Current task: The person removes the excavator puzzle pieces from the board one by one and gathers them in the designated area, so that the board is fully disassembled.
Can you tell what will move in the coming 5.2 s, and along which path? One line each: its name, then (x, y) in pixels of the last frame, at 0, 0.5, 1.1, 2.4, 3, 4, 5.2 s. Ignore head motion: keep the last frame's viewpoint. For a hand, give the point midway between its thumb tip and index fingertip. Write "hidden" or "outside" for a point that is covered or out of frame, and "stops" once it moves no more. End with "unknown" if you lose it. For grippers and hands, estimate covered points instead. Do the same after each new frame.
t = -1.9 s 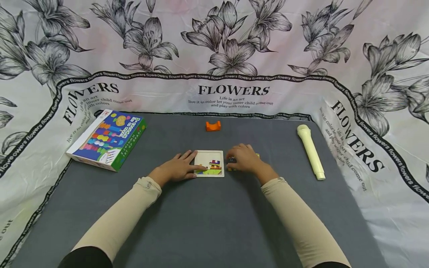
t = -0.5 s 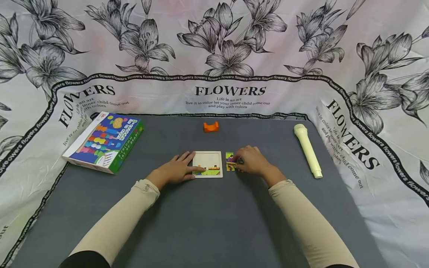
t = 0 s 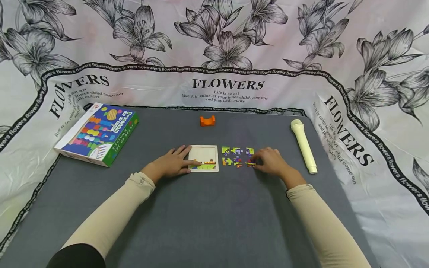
right hand: (255, 163) (248, 160) (204, 158) (197, 162) stops

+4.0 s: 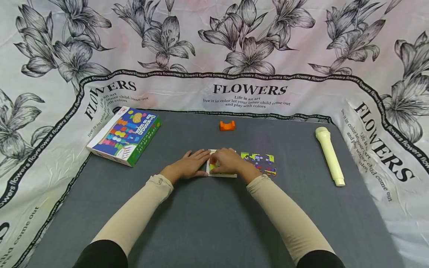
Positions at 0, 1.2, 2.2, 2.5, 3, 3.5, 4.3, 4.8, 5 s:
green corner puzzle piece: (212, 167) (211, 165) (245, 180) (244, 180) hidden hidden (244, 181) stops
yellow-green edge puzzle piece: (221, 171) (221, 171) (221, 171) (221, 171) (221, 171) (219, 170) (248, 175) (259, 182) (258, 182)
right hand: (214, 168) (213, 167) (245, 180) (244, 181) (230, 172) (224, 171) (249, 175) (264, 184) (263, 184)

